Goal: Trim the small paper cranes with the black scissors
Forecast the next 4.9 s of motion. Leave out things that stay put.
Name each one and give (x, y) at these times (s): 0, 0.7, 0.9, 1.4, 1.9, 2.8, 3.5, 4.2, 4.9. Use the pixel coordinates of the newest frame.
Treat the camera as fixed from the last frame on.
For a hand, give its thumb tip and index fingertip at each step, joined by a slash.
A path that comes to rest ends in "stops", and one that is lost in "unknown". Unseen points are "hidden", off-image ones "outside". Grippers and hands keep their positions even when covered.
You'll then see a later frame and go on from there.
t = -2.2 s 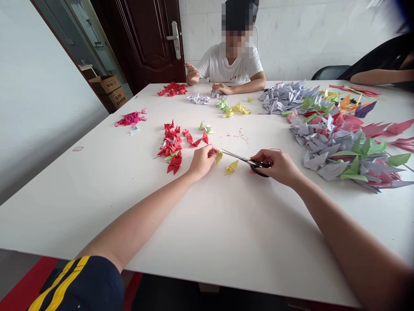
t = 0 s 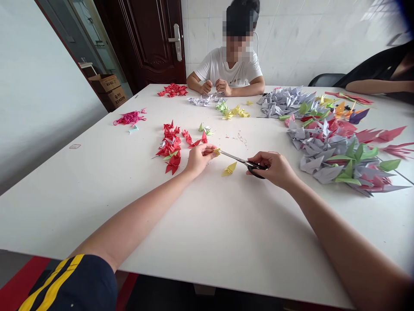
black scissors: (246, 162) (239, 166) (239, 166) (239, 165) (239, 163) (247, 161) (244, 166) (244, 125) (249, 157)
yellow paper crane: (217, 152) (222, 155) (222, 155) (220, 155) (219, 155) (213, 150) (215, 151) (236, 113) hidden
left hand: (221, 153)/(217, 149) (223, 157)/(218, 145) (223, 157)/(218, 145) (223, 156)/(218, 146) (223, 155)/(217, 146) (211, 154)/(220, 148) (214, 155)/(221, 146) (217, 158)/(223, 155) (225, 172)/(231, 172)
right hand: (249, 169)/(250, 164) (241, 174)/(241, 167) (239, 174)/(241, 167) (240, 174)/(241, 167) (238, 173)/(243, 164) (246, 170)/(251, 163) (245, 171)/(246, 167) (237, 125)/(247, 127) (244, 163)/(253, 160)

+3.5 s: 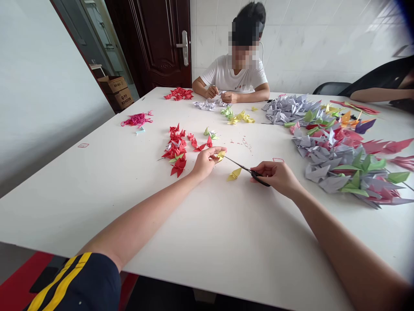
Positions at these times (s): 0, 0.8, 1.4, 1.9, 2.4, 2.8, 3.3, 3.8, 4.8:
black scissors: (250, 171) (251, 131) (255, 162) (258, 164) (254, 168) (251, 173) stops
yellow paper crane: (221, 155) (242, 119) hidden hidden hidden hidden hidden hidden hidden
yellow paper crane: (235, 174) (235, 174) (235, 171) (223, 161) (221, 158) stops
left hand: (220, 159)/(227, 150) (224, 163)/(229, 160) (230, 177)/(236, 177) (226, 160)/(225, 162) (225, 154)/(224, 160) (221, 150)/(221, 154) (223, 157)/(222, 149) (222, 157)/(217, 154) (226, 156)/(223, 152)
right hand: (250, 176)/(251, 172) (244, 130)/(253, 133) (250, 168)/(259, 166) (257, 174)/(262, 168) (255, 177)/(257, 173) (253, 182)/(253, 176) stops

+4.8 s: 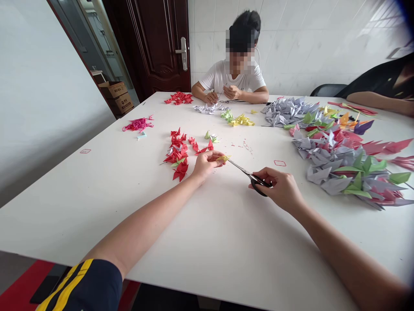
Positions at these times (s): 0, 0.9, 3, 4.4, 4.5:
yellow paper crane: (223, 159) (224, 160) (225, 160) (231, 164) (232, 164)

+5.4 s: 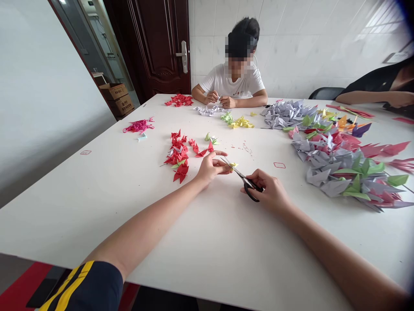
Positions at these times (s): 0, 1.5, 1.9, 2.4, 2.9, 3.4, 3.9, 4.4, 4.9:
black scissors: (245, 181) (254, 176) (253, 178) (252, 180) (252, 180) (252, 180) (250, 179) (255, 175) (254, 175)
yellow paper crane: (232, 165) (225, 159) (224, 158) (225, 159) (225, 159) (225, 159) (225, 159) (222, 159) (221, 157)
left hand: (235, 166)/(227, 156) (228, 158)/(222, 156) (224, 158)/(221, 156) (226, 159)/(223, 157) (225, 159)/(223, 156) (226, 159)/(223, 156) (225, 159)/(222, 157) stops
right hand: (242, 188)/(250, 183) (252, 186)/(257, 180) (254, 186)/(257, 182) (253, 186)/(254, 183) (252, 186)/(253, 183) (252, 187)/(253, 182) (253, 187)/(252, 182) (255, 182)/(258, 179) (255, 182)/(258, 179)

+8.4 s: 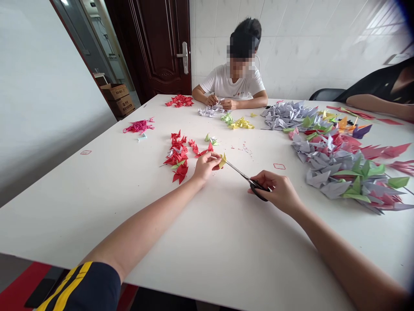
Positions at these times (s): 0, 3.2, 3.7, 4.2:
black scissors: (250, 181) (228, 152) (243, 167) (262, 187)
right hand: (252, 188)/(252, 183) (229, 157)/(232, 154) unknown

